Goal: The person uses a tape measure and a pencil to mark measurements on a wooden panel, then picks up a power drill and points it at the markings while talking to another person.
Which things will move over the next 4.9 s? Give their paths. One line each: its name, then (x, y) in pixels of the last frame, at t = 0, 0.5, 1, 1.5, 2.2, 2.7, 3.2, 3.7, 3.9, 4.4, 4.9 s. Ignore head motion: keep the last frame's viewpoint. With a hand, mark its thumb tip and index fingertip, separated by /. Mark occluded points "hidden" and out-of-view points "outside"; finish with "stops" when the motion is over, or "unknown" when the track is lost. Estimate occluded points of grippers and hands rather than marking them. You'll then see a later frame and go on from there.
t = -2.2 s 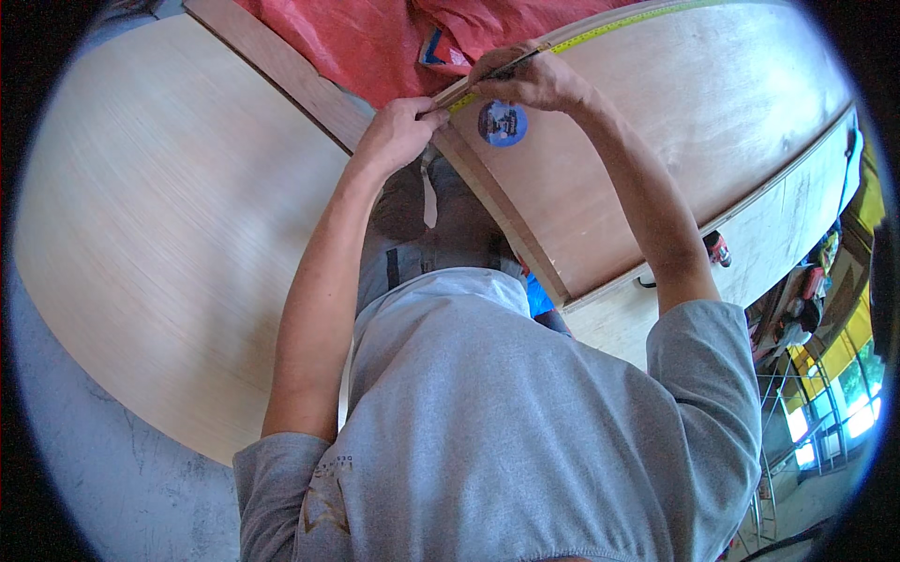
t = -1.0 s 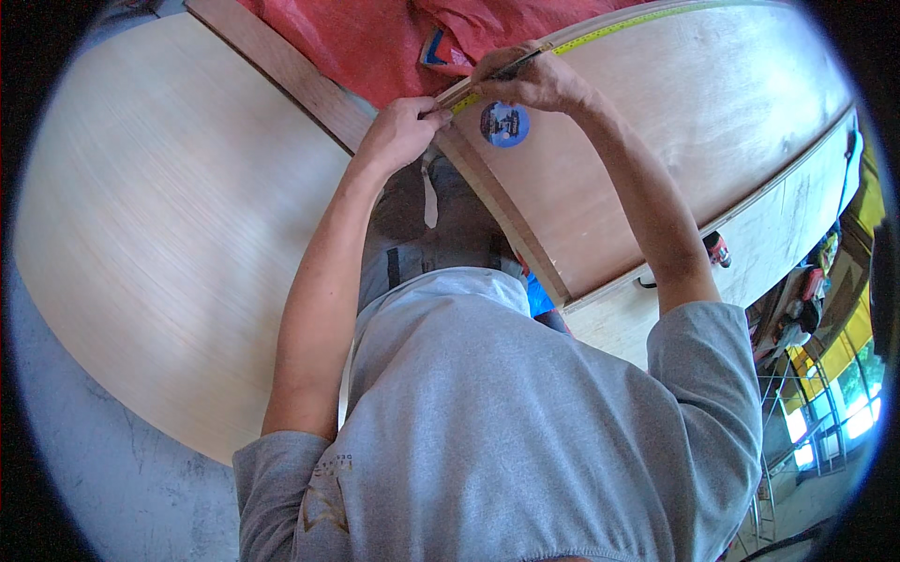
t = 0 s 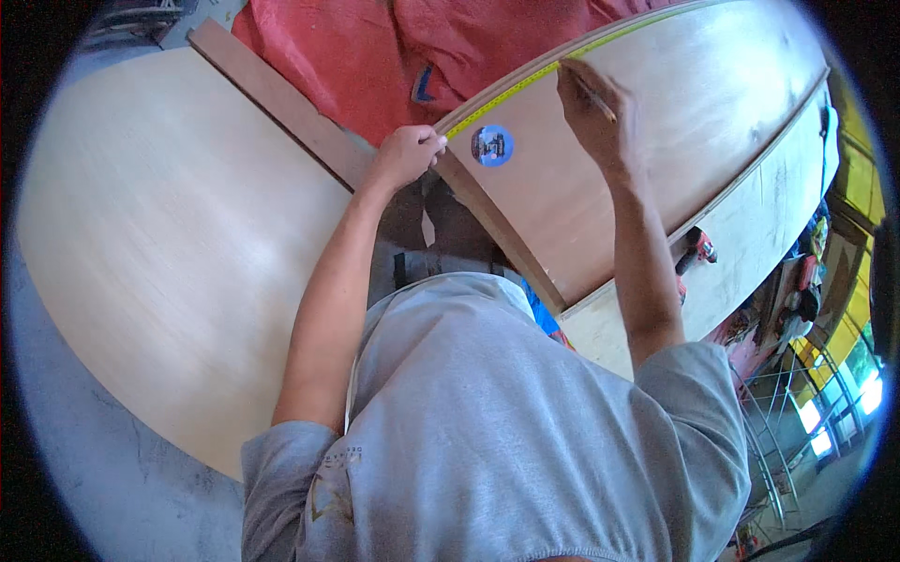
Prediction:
yellow and black tape measure: (429, 149) (464, 193) (477, 204) (466, 193) (475, 177) (486, 189) (515, 233) (555, 272) (553, 274) (548, 291) (534, 301)
pencil: (593, 97) (580, 221) (575, 222) (570, 201) (566, 212) (599, 310) (666, 279) (669, 243) (667, 249) (668, 288) (665, 304)
red and black cordless drill: (690, 263) (690, 263) (690, 263) (690, 263) (690, 263) (690, 263) (692, 265) (680, 240) (678, 245) (680, 278) (683, 287)
left hand: (443, 136)/(438, 149) (480, 173)/(471, 190) (496, 176)/(498, 186) (505, 170)/(503, 177) (513, 155)/(509, 165) (522, 169)/(518, 178) (543, 208)/(540, 216) (581, 250)/(578, 257) (577, 253)/(574, 259) (572, 270)/(569, 277) (561, 281)/(556, 288)
right hand: (565, 75)/(565, 64) (574, 184)/(567, 168) (585, 206)/(603, 189) (574, 203)/(589, 189) (577, 204)/(593, 196) (607, 296)/(618, 309) (672, 268)/(687, 276) (667, 245)/(670, 245) (665, 252)/(670, 251) (669, 286)/(677, 286) (672, 294)/(679, 288)

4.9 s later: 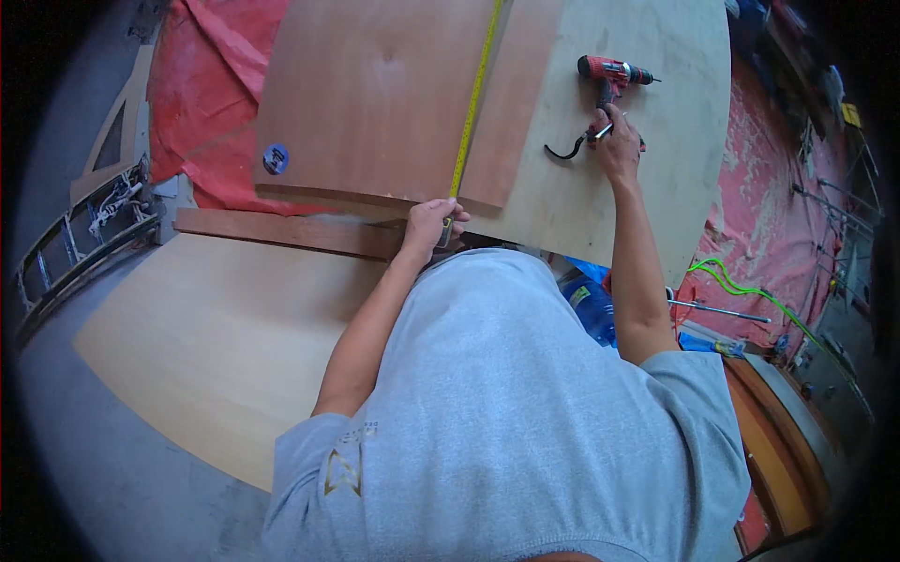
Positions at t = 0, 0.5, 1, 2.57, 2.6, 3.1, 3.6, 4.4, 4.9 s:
pencil: (607, 128) (598, 135) (551, 147) (534, 169) (534, 169) (531, 160) (538, 157) (537, 160) (531, 154)
right hand: (597, 111)/(607, 101) (573, 118)/(570, 114) (528, 144)/(523, 140) (516, 181)/(508, 176) (516, 181)/(508, 176) (514, 171)/(506, 169) stops

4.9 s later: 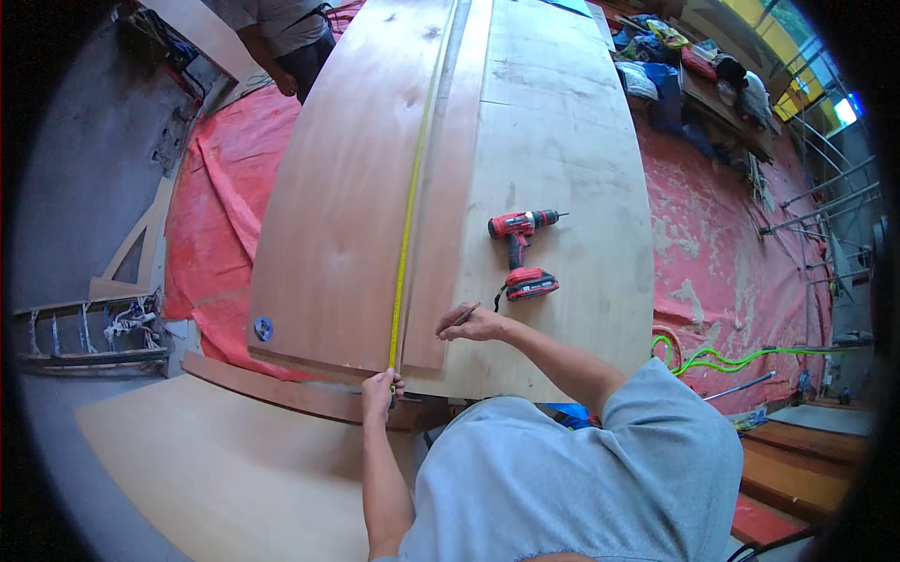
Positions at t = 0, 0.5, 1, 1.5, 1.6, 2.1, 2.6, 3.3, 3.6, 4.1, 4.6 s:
pencil: (458, 319) (443, 311) (458, 306) (427, 314) (414, 315) (379, 326) (382, 326) stops
right hand: (443, 332)/(440, 332) (427, 328)/(425, 327) (440, 321)/(437, 321) (416, 333)/(415, 332) (403, 337)/(401, 335) (387, 346)/(384, 345) stops

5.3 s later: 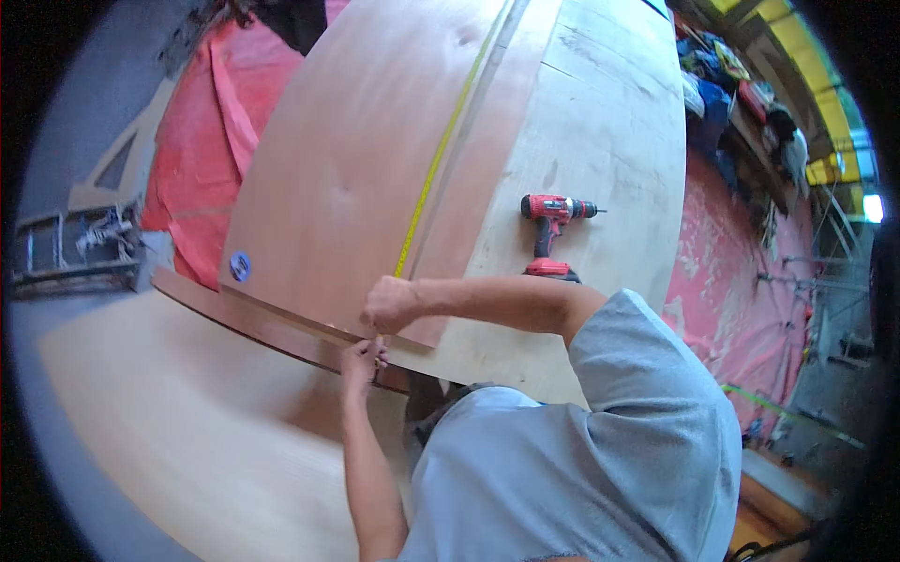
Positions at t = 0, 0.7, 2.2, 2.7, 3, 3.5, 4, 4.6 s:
yellow and black tape measure: (375, 360) (378, 374) (390, 291) (388, 281) (391, 268) (398, 275) (408, 279) (414, 316)
pencil: (374, 320) (479, 337) (477, 331) (476, 331) (474, 332) stops
left hand: (377, 333)/(385, 348) (376, 334)/(384, 343) (405, 257)/(409, 257) (400, 245)/(409, 251) (404, 235)/(413, 237) (411, 244)/(416, 239) (419, 249)/(422, 251) (423, 287)/(426, 286)
right hand: (379, 325)/(377, 318) (476, 340)/(474, 327) (464, 336)/(482, 306) (465, 336)/(481, 308) (466, 337)/(481, 309) (455, 340)/(478, 307) (458, 337)/(479, 308) (469, 329)/(483, 304)

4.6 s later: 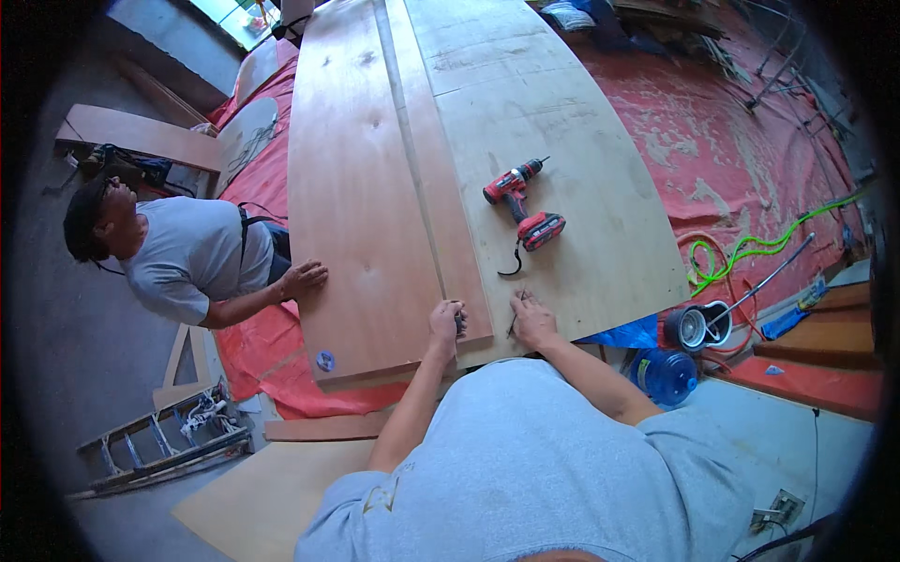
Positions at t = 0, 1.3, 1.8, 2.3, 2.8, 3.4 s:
yellow and black tape measure: (458, 322) (580, 285) (577, 288) (580, 284) (582, 283) (575, 281)
pencil: (516, 316) (581, 284) (580, 289) (583, 283) (585, 285) (474, 252)
long narrow plywood strip: (433, 156) (439, 176) (430, 175) (442, 160) (447, 167) (447, 167)
left hand: (457, 301)/(460, 300) (484, 329)/(457, 317) (485, 330)/(457, 318) (502, 319)/(477, 306) (481, 321)/(471, 315) (419, 270)/(415, 268)
right hand: (518, 315)/(514, 290) (577, 290)/(574, 262) (570, 292)/(573, 262) (571, 289)/(579, 258) (570, 289)/(582, 261) (463, 251)/(459, 234)

